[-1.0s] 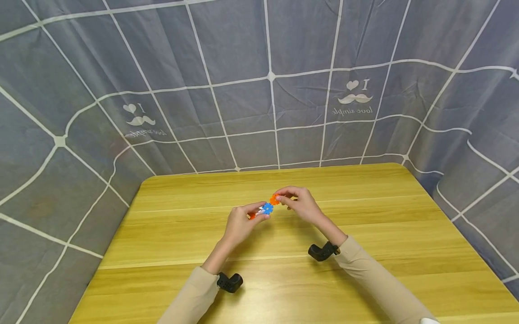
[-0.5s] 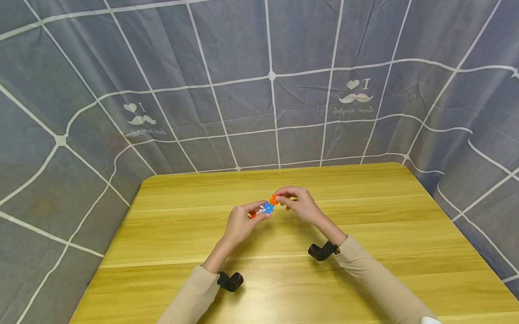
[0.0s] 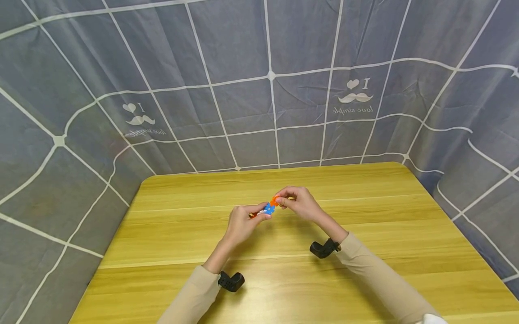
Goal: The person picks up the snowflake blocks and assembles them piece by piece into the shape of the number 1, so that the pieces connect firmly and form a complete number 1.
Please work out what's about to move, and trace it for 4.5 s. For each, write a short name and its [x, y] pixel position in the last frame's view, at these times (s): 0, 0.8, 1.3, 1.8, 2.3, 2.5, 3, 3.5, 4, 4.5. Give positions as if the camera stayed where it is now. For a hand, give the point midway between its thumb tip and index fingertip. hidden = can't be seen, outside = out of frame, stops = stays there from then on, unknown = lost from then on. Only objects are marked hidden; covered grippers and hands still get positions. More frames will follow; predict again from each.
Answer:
multicolored snowflake block chain: [261, 212] [260, 210] [259, 210] [260, 213] [258, 216] [258, 218] [252, 217] [245, 217] stops
orange snowflake block: [275, 202] [275, 198] [274, 197] [273, 198] [271, 200] [270, 200] [265, 199] [258, 196] stops
left hand: [267, 210] [267, 207] [265, 206] [266, 206] [266, 203] [265, 203] [260, 203] [253, 200] stops
right hand: [273, 200] [274, 197] [276, 197] [275, 197] [273, 199] [271, 200] [269, 199] [263, 203] [259, 208] [258, 212]

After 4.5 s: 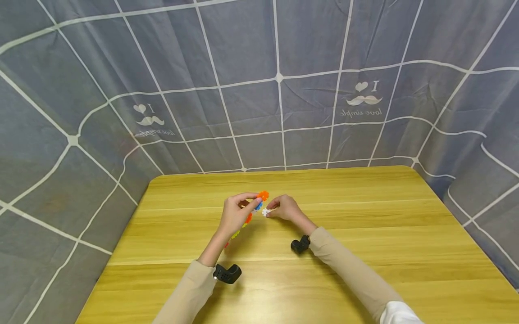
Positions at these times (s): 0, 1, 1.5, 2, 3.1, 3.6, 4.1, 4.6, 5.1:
multicolored snowflake block chain: [249, 218] [248, 221] [250, 221] [254, 222] [253, 218] [251, 218] [260, 220] [261, 218] [268, 220]
white snowflake block: [267, 212] [275, 203] [277, 191] [277, 191] [276, 193] [275, 192] [277, 188] [271, 182] [272, 184]
left hand: [259, 199] [257, 200] [260, 198] [264, 201] [267, 200] [265, 198] [268, 197] [265, 192] [269, 194]
right hand: [264, 213] [273, 201] [276, 191] [275, 188] [275, 192] [274, 191] [276, 186] [273, 200] [272, 204]

